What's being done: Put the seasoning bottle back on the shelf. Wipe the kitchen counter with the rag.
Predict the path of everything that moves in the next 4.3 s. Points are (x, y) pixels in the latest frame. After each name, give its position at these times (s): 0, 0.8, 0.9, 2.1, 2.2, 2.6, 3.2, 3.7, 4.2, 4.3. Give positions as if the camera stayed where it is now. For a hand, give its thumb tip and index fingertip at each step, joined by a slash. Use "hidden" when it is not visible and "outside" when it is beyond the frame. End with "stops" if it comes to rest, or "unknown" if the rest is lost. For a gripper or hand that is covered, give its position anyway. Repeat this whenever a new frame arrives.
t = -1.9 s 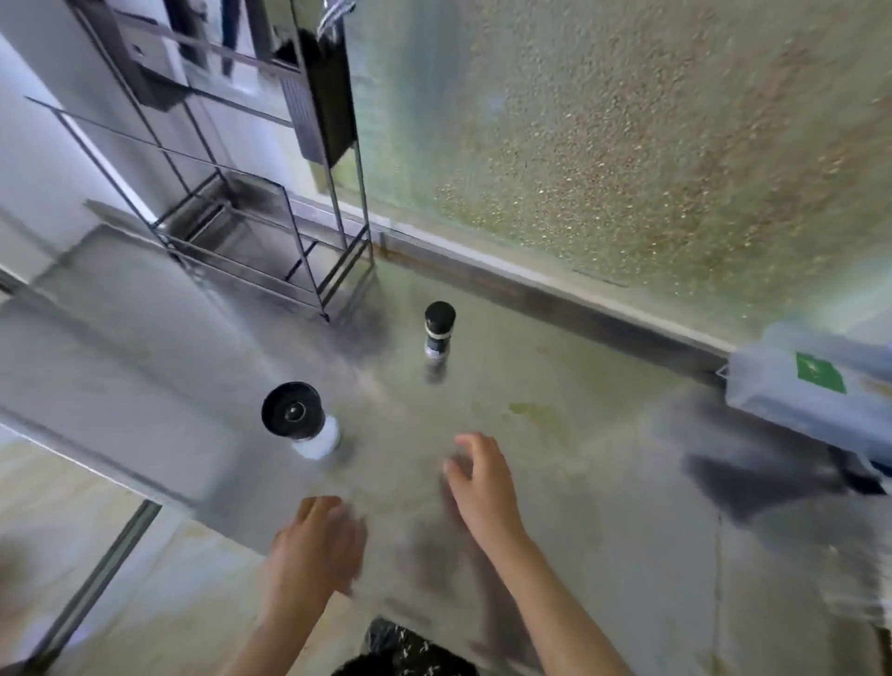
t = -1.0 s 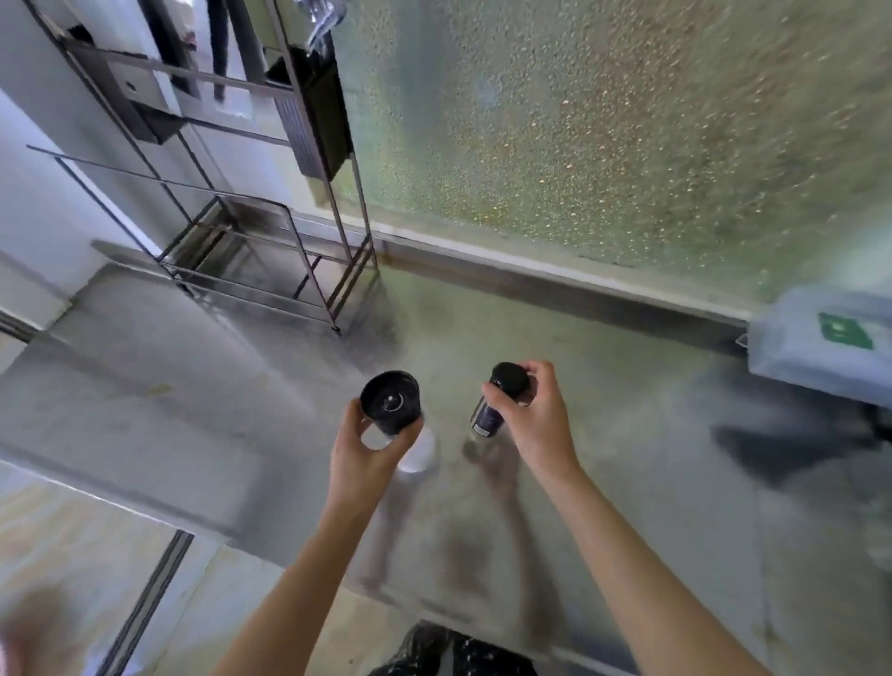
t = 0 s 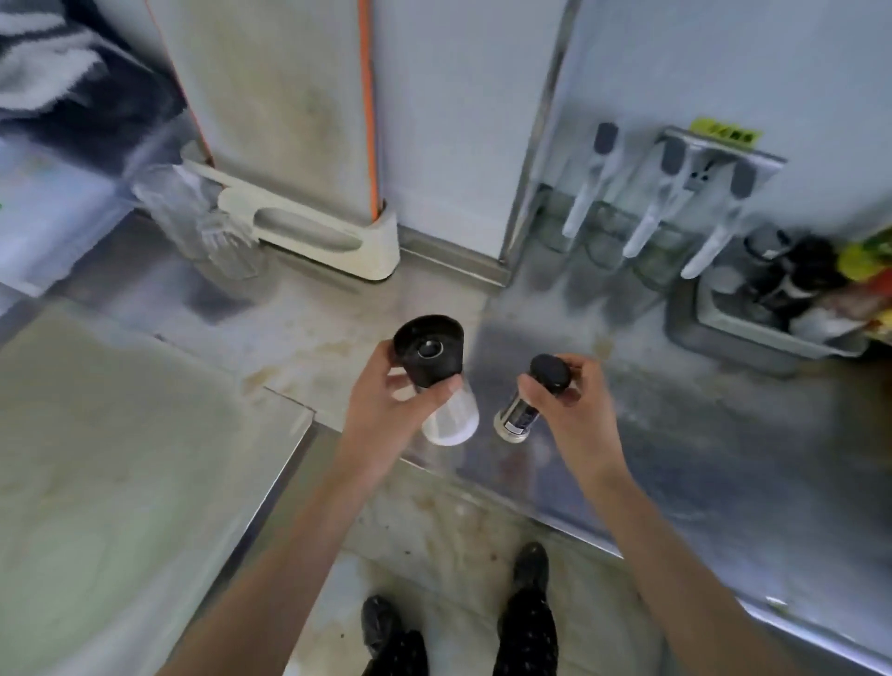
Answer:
salt grinder with black top: (438, 381) (791, 257) (785, 262) (769, 282) (769, 282) (773, 286) (773, 286) hidden hidden hidden
small black-capped seasoning bottle: (532, 397) (854, 299) (835, 299) (801, 303) (801, 303) (797, 308) (797, 308) hidden hidden hidden
left hand: (464, 384)/(429, 348) (805, 270)/(780, 235) (806, 275)/(780, 241) (770, 301)/(762, 243) (768, 305)/(760, 243) (733, 376)/(735, 349) outside outside outside outside
right hand: (518, 379)/(545, 366) (843, 283)/(881, 282) (821, 282)/(859, 278) (789, 307)/(814, 289) (788, 307)/(815, 288) (814, 378)/(843, 347) outside outside outside unknown

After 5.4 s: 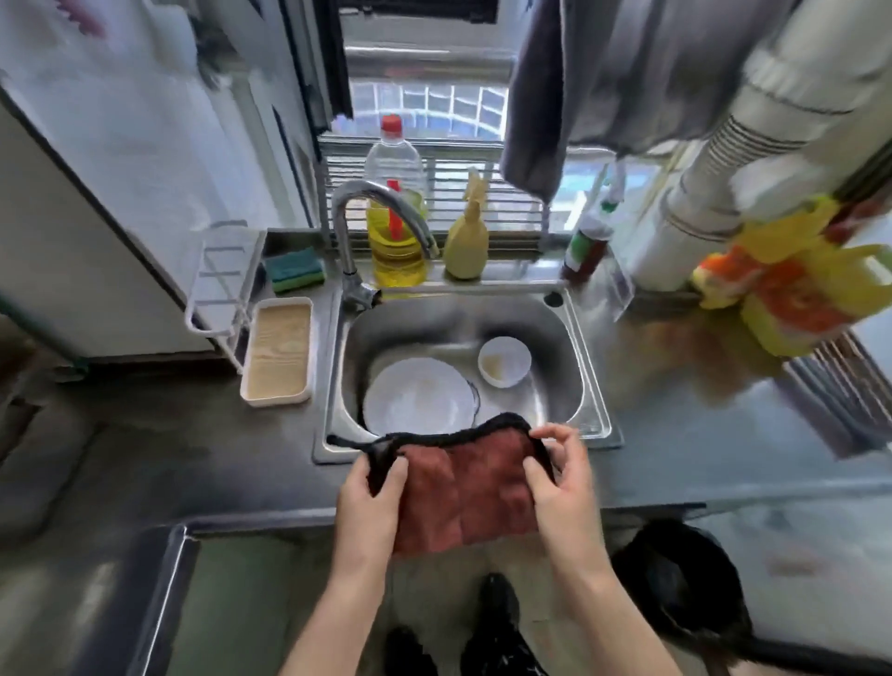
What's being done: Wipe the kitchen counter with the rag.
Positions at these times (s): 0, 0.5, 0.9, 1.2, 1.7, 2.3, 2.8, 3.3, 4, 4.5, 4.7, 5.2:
red rag with black trim: (463, 485) (719, 456) (838, 426) (786, 437) (770, 451) (775, 439) (778, 440) (743, 408) (727, 352) (690, 338) (660, 344) (633, 353)
left hand: (405, 452)/(409, 448) (707, 431)/(729, 440) (725, 441)/(727, 425) (710, 440)/(693, 424) (705, 448)/(692, 423) (704, 449)/(691, 422) (705, 446)/(690, 421) (705, 438)/(691, 415) (621, 392)/(590, 374) (620, 394)/(589, 376) (619, 394)/(590, 376) (613, 397)/(584, 378)
right hand: (525, 459)/(525, 438) (701, 465)/(708, 440) (811, 433)/(802, 415) (751, 422)/(750, 409) (736, 470)/(722, 431) (741, 450)/(734, 417) (746, 452)/(736, 417) (716, 424)/(700, 392) (696, 346)/(702, 326) (664, 339)/(662, 317) (632, 351)/(637, 320) (620, 370)/(598, 345)

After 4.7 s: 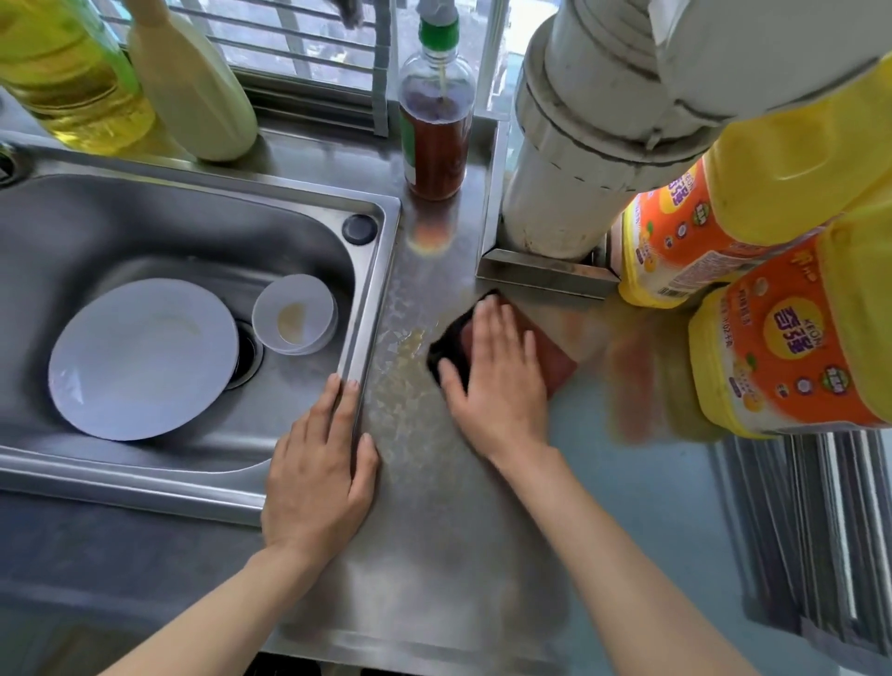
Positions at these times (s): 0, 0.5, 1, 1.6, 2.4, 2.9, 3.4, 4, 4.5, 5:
red rag with black trim: (502, 355) (444, 363) (434, 348) (438, 423) (392, 556) (466, 615) (359, 602) (120, 541) (117, 528) (22, 511)
left hand: (367, 437)/(353, 386) (355, 440)/(340, 388) (356, 446)/(342, 390) (331, 521)/(322, 421) (283, 628)/(291, 523) (282, 627)/(291, 522) (197, 630)/(202, 535) outside outside (94, 528)/(95, 460)
right hand: (445, 357)/(483, 300) (402, 389)/(394, 333) (389, 370)/(386, 310) (382, 443)/(394, 371) (326, 563)/(368, 490) (401, 596)/(454, 531) (298, 586)/(369, 535) (45, 570)/(96, 500) (40, 543)/(110, 473) (100, 488)/(173, 422)

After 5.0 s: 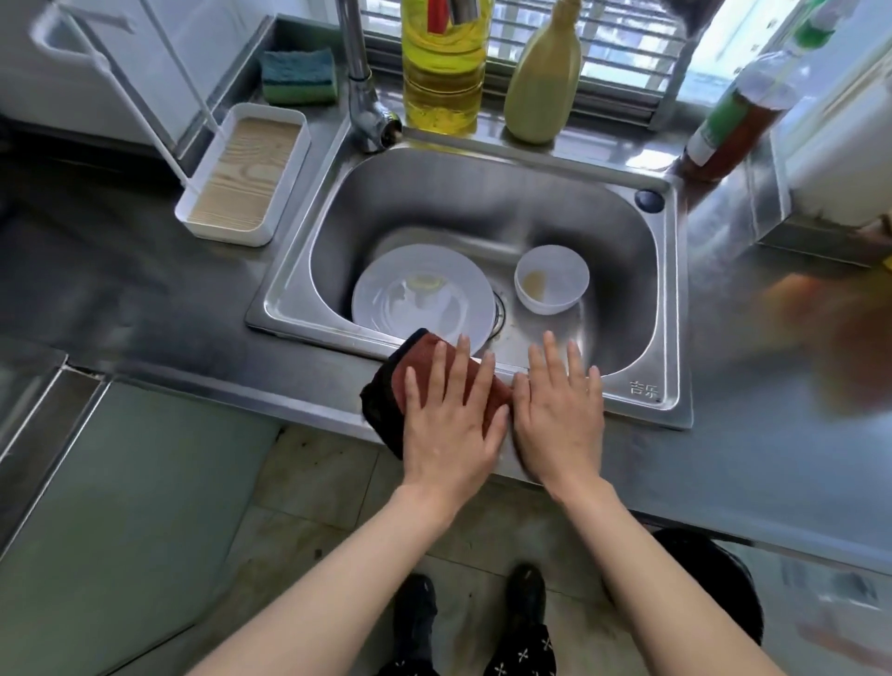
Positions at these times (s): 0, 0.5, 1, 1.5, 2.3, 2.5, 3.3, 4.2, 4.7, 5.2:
red rag with black trim: (435, 393) (360, 381) (223, 357) (203, 339) (123, 307) (153, 320) (123, 274) outside outside outside
left hand: (504, 407)/(483, 359) (433, 391)/(412, 350) (290, 342)/(279, 304) (268, 335)/(255, 290) (181, 298)/(162, 268) (201, 319)/(199, 287) (28, 336)/(25, 321) outside outside outside
right hand: (525, 371)/(538, 336) (520, 375)/(530, 356) (366, 397)/(372, 349) (369, 397)/(373, 348) (248, 337)/(258, 295) (246, 336)/(256, 295) (45, 283)/(57, 239) outside outside outside

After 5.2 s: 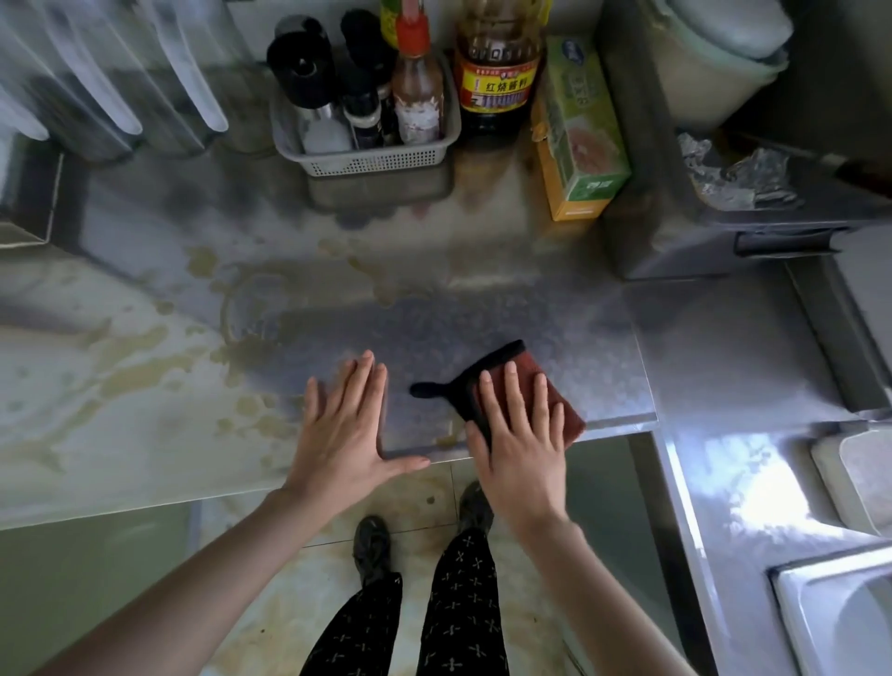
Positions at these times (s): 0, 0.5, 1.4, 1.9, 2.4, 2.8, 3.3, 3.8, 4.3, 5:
red rag with black trim: (513, 404) (444, 426) (401, 390) (442, 311) (487, 270) (472, 286) (469, 244) (421, 260) (353, 295) (366, 260)
left hand: (432, 452)/(374, 373) (389, 462)/(341, 383) (218, 403)/(204, 370) (220, 402)/(206, 374) (382, 335)/(372, 305) (390, 343)/(374, 313) (390, 344)/(370, 308) (392, 336)/(372, 307) (216, 401)/(215, 374) (205, 408)/(208, 375)
right hand: (472, 425)/(486, 377) (398, 457)/(412, 406) (354, 414)/(372, 366) (400, 323)/(417, 279) (451, 285)/(463, 246) (447, 323)/(440, 283) (446, 276)/(439, 237) (396, 301)/(383, 268) (323, 331)/(316, 298) (331, 276)/(339, 235)

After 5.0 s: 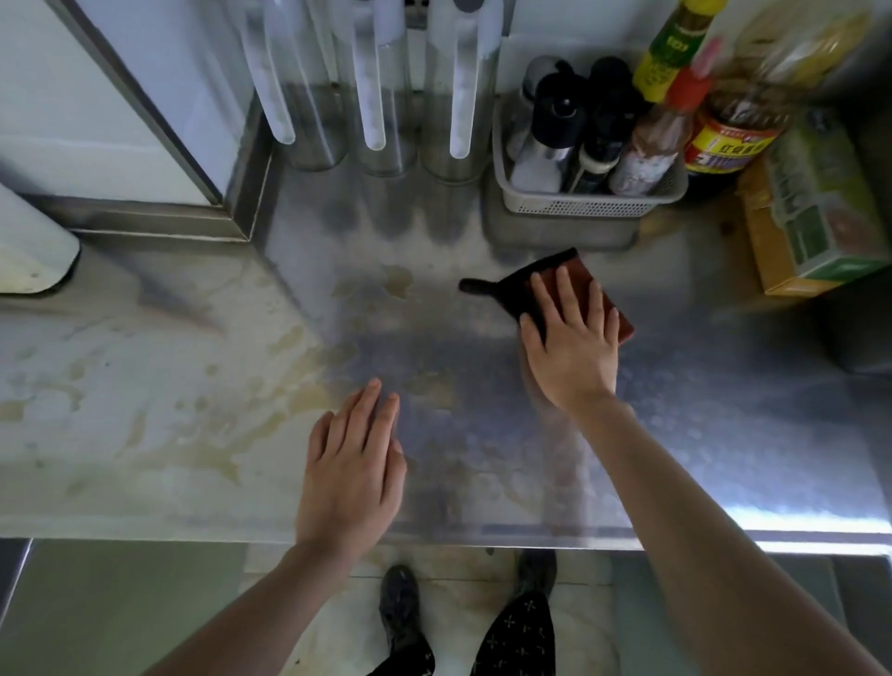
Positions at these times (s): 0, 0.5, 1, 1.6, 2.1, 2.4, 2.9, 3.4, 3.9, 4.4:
red rag with black trim: (566, 307) (592, 357) (591, 462) (501, 434) (495, 361) (422, 388) (397, 303) (385, 238) (324, 225) (321, 225)
left hand: (391, 441)/(386, 402) (389, 440)/(386, 401) (389, 441)/(388, 402) (312, 461)/(309, 416) (312, 461)/(310, 415) (311, 463)/(307, 417) (278, 368)/(260, 334) (278, 321)/(256, 289) (277, 319)/(257, 291) (227, 356)/(202, 322)
right hand: (527, 317)/(536, 275) (549, 369)/(563, 326) (537, 471)/(562, 419) (449, 444)/(482, 396) (453, 368)/(474, 324) (374, 421)/(386, 370) (354, 331)/(363, 291) (350, 273)/(350, 237) (286, 256)/(284, 217) (293, 262)/(280, 223)

